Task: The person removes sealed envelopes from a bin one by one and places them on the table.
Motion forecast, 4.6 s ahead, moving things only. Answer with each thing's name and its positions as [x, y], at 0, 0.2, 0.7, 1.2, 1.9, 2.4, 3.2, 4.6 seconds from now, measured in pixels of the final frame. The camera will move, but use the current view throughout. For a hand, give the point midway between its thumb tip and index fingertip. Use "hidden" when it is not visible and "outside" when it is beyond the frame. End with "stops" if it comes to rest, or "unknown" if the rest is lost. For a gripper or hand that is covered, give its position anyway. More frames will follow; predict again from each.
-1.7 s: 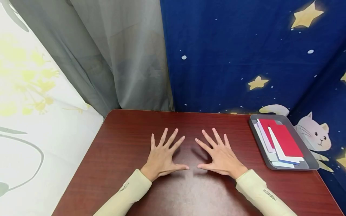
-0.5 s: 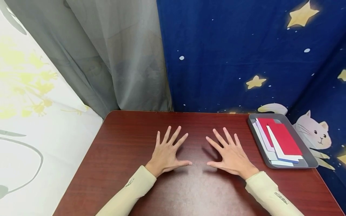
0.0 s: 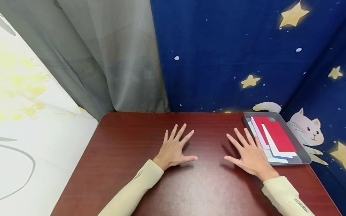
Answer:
gray plastic tray: [276, 139] [276, 139] [276, 139] [272, 141] [250, 150] [235, 156] [220, 161] [195, 171]
red envelope: [279, 137] [279, 137] [279, 137] [274, 139] [252, 147] [233, 151] [220, 150] [193, 160]
pale green envelope: [272, 143] [272, 143] [272, 143] [263, 140] [245, 151] [229, 158] [218, 162] [195, 172]
left hand: [193, 145] [198, 143] [207, 143] [210, 144] [207, 139] [200, 137] [184, 149] [158, 174]
right hand: [224, 146] [235, 146] [257, 149] [251, 155] [235, 169] [222, 184] [222, 186] [208, 189]

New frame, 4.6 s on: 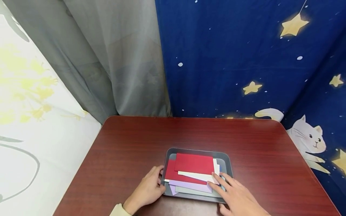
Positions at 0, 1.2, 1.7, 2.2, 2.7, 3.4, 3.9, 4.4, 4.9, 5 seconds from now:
red envelope: [195, 164] [193, 166] [195, 169] [194, 170] [195, 170] [200, 162] [209, 152] [217, 144] [226, 139] [228, 140]
right hand: [209, 194] [195, 175] [195, 178] [195, 178] [195, 177] [199, 168] [209, 159] [218, 152] [225, 146] [226, 146]

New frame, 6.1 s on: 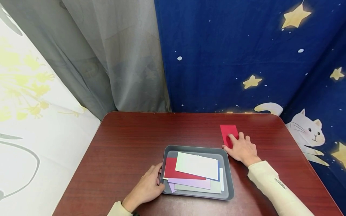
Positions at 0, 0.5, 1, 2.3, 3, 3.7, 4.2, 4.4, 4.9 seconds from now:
pale green envelope: [197, 166] [197, 166] [197, 166] [196, 166] [196, 167] [198, 163] [204, 156] [208, 152] [215, 143]
right hand: [224, 142] [225, 139] [215, 146] [194, 172] [195, 172] [196, 170] [203, 163] [207, 159] [216, 149]

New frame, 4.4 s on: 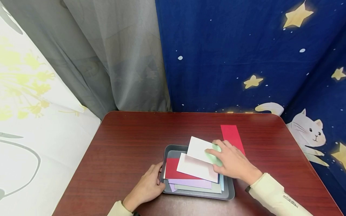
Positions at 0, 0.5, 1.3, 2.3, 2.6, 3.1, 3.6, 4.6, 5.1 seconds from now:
pale green envelope: [208, 152] [216, 143] [237, 134] [254, 138] stops
right hand: [207, 159] [216, 149] [236, 141] [247, 140] [247, 141] [237, 140] [217, 148] [196, 175] [197, 175]

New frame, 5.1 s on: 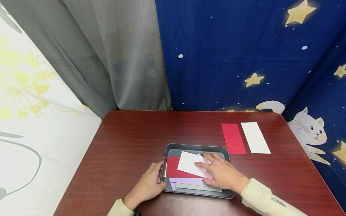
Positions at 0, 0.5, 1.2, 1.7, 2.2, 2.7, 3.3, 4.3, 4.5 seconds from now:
pale pink envelope: [198, 166] [199, 166] [200, 165] [202, 162] [205, 159] [209, 155] [215, 149] [233, 141] [238, 140]
right hand: [197, 172] [198, 171] [199, 170] [201, 168] [204, 165] [208, 161] [215, 155] [233, 147] [238, 145]

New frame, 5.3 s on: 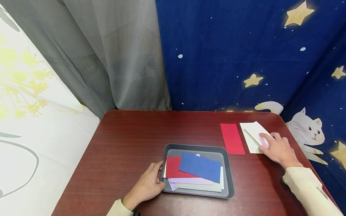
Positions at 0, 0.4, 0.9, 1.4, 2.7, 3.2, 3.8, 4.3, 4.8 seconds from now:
pale pink envelope: [259, 135] [268, 135] [274, 136] stops
blue envelope: [200, 167] [200, 167] [200, 167] [200, 167] [200, 167] [202, 168] [201, 168] [203, 163] [207, 161]
right hand: [259, 141] [267, 140] [270, 139] [262, 138] [206, 161] [197, 173] [199, 173] [202, 169] [206, 168]

